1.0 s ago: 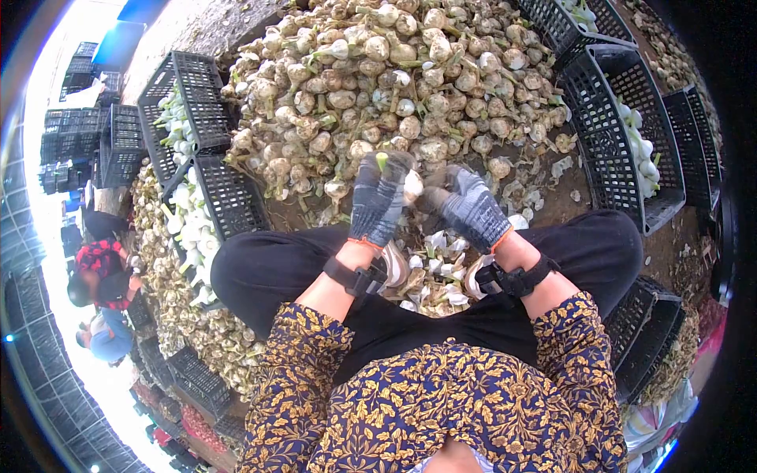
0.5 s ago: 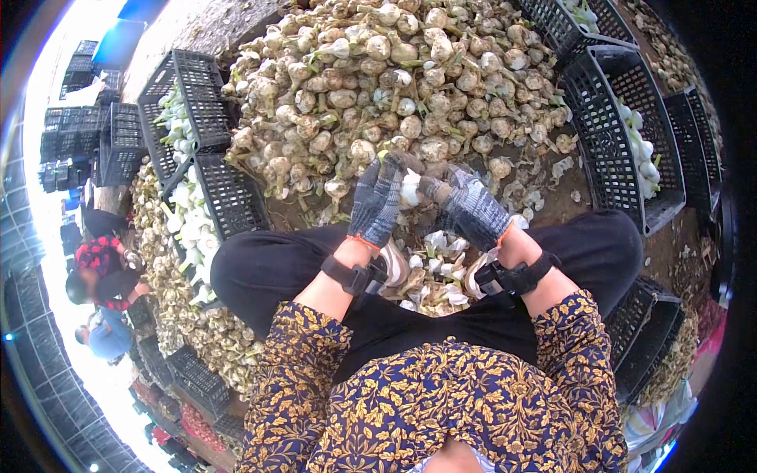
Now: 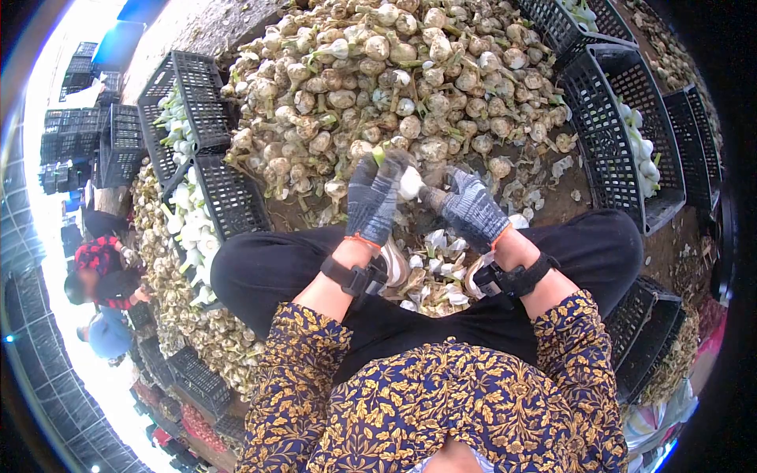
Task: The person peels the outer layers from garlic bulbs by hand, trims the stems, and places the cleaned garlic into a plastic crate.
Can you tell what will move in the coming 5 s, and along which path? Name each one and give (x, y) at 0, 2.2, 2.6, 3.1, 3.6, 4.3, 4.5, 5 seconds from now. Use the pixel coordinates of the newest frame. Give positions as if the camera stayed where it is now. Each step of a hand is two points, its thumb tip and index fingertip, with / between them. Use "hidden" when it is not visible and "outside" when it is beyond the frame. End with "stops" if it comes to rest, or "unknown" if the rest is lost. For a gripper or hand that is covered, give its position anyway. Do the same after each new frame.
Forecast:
garlic bulb: (361, 150) (361, 150) (348, 140) (388, 149) (414, 181) (414, 186) (424, 189) (422, 185)
left hand: (392, 158)/(401, 155) (299, 124)/(298, 124) (368, 163)/(355, 137) (392, 150)/(379, 136) (424, 192)/(403, 162) (419, 188)/(409, 164) (416, 187)/(408, 165) (427, 179)/(406, 156)
right hand: (421, 190)/(424, 186) (418, 220)/(415, 201) (414, 222)/(414, 206) (430, 179)/(425, 176) (444, 183)/(445, 178) (449, 195)/(443, 184) (451, 195)/(447, 183) (456, 174)/(450, 174)

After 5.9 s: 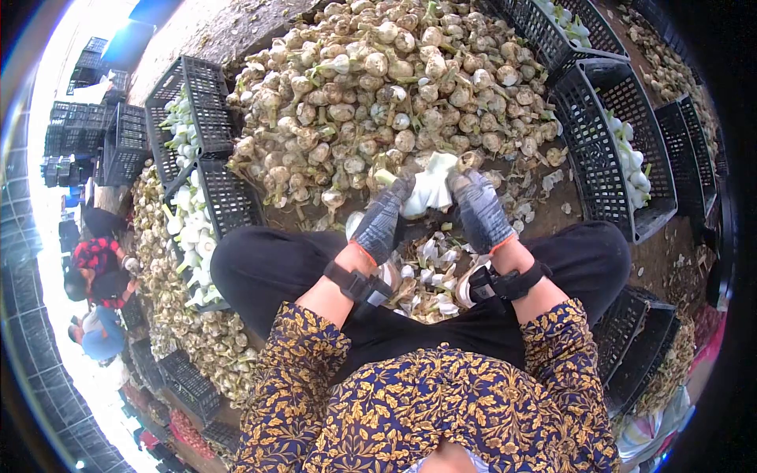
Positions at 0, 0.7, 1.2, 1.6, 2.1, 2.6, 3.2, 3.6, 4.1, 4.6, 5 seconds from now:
garlic bulb: (415, 199) (381, 188) (409, 206) (405, 201) (400, 186) (390, 186) (439, 200) (633, 126) hidden hidden hidden
garlic bulb with green stem: hidden hidden hidden hidden hidden hidden hidden hidden (460, 68) (412, 77) (435, 177)
left hand: (407, 175)/(424, 178) (349, 164)/(372, 164) (402, 183)/(410, 178) (388, 172)/(402, 175) (383, 167)/(399, 165) (358, 168)/(385, 166) (415, 176)/(415, 170) (437, 178)/(438, 162) (428, 185)/(433, 175) (408, 161)/(399, 151) (409, 161)/(418, 156)
right hand: (448, 182)/(441, 180) (416, 226)/(420, 209) (419, 210)/(424, 205) (434, 198)/(441, 186) (460, 167)/(456, 156) (430, 213)/(432, 183) (462, 180)/(434, 184) (632, 138)/(605, 121) (440, 84)/(460, 63) (416, 92)/(414, 63) (455, 189)/(457, 159)

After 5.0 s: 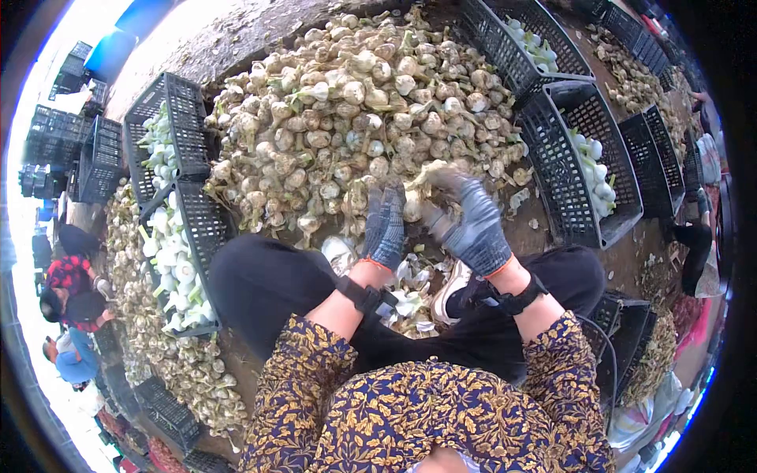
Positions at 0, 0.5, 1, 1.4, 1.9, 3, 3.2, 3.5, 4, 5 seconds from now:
garlic bulb with green stem: (413, 201) (422, 207) (424, 210) (425, 208) (433, 211) (419, 215) (393, 194) (386, 203) (413, 228) (406, 210)
left hand: (388, 187)/(396, 181) (432, 210)/(423, 188) (426, 205)/(417, 186) (441, 211)/(417, 187) (420, 197)/(430, 200) (406, 190)/(420, 197) (376, 176)/(393, 178) (358, 178)/(377, 178) (409, 203)/(412, 196) (392, 184)/(402, 185)
right hand: (433, 212)/(435, 184) (445, 222)/(436, 199) (448, 215)/(446, 204) (450, 203)/(450, 200) (450, 210)/(445, 202) (451, 208)/(446, 200) (498, 178)/(482, 177) (426, 246)/(429, 224) (422, 223)/(425, 232) (460, 194)/(462, 179)

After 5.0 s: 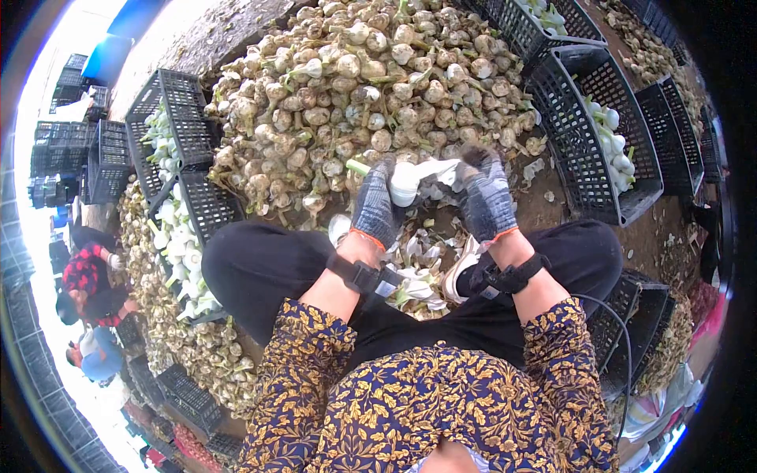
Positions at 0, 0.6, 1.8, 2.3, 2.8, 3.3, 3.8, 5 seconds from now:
garlic bulb with long stem: hidden hidden (489, 120) (443, 143) (432, 176) (414, 174) (421, 172) (436, 177)
left hand: (386, 157)/(399, 158) (379, 164)/(395, 163) (416, 179)/(422, 172) (410, 168)/(401, 154) (405, 162)/(404, 149) (399, 171)/(394, 153) (418, 170)/(417, 160) (418, 164)/(425, 160)
right hand: (462, 165)/(464, 149) (417, 232)/(411, 221) (476, 128)/(484, 119) (462, 135)/(461, 127) (458, 176)/(452, 168) (441, 176)/(440, 172) (452, 191)/(440, 173) (462, 182)/(459, 176)

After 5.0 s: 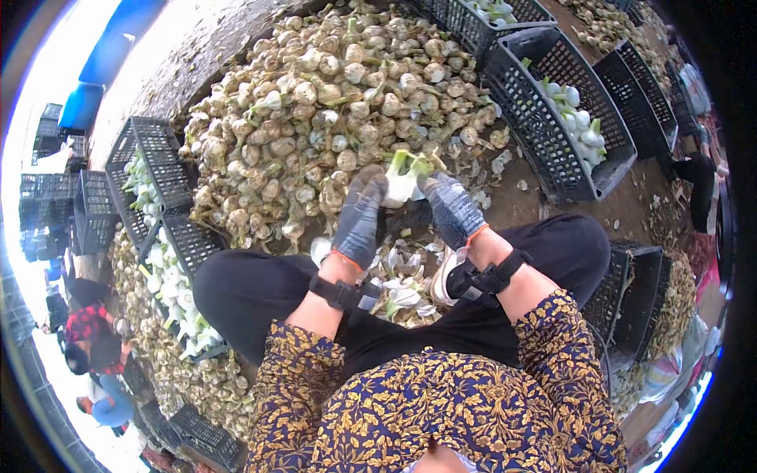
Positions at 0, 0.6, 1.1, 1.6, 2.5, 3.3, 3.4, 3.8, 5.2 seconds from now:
garlic bulb with long stem: (396, 188) (411, 187) (392, 188) (420, 207) (431, 181) (437, 194) (436, 195) (436, 189) (440, 161)
left hand: (376, 179)/(383, 174) (399, 173)/(414, 169) (359, 161)/(389, 163) (411, 187)/(418, 175) (415, 159)/(423, 157) (425, 168)/(430, 167) (432, 172)/(433, 169) (416, 161)/(429, 161) (430, 140)/(441, 144)
right hand: (422, 189)/(419, 183) (442, 176)/(428, 179) (449, 253)/(447, 238) (427, 200)/(422, 201) (493, 178)/(490, 173) (449, 196)/(454, 193) (446, 196)/(451, 195) (463, 185)/(467, 182) (433, 285)/(436, 278)

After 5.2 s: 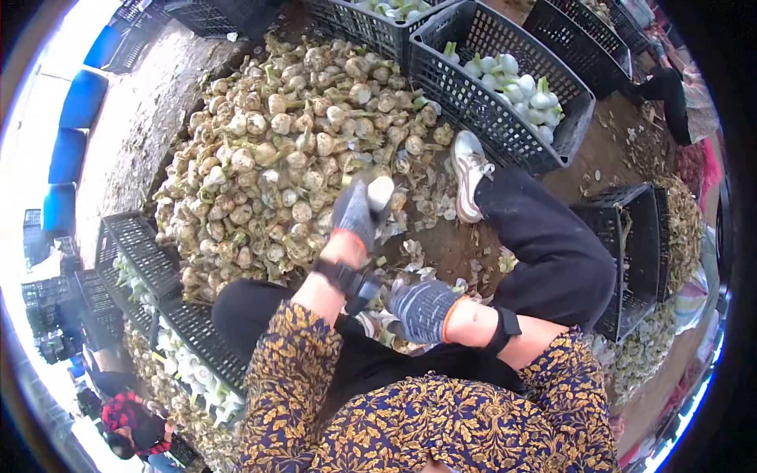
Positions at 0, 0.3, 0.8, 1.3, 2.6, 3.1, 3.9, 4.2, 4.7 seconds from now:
garlic bulb with long stem: (380, 192) (495, 68) hidden hidden hidden hidden hidden hidden hidden
garlic bulb with long stem: hidden hidden (290, 156) (354, 207) (363, 226) (370, 223) (362, 218) (336, 211) (352, 230)
left hand: (362, 176)/(376, 175) (418, 119)/(420, 111) (306, 153)/(292, 148) (334, 194)/(342, 184) (371, 232)/(345, 201) (347, 217)/(363, 213) (346, 210)/(358, 207) (320, 203)/(336, 204) (343, 222)/(344, 208)
right hand: (401, 321)/(404, 312) (399, 317)/(401, 307) (392, 303)/(391, 289) (375, 224)/(381, 212) (385, 217)/(392, 209) (390, 218)/(387, 211) (394, 211)/(384, 219) (416, 191)/(406, 193) (362, 225)/(369, 228)

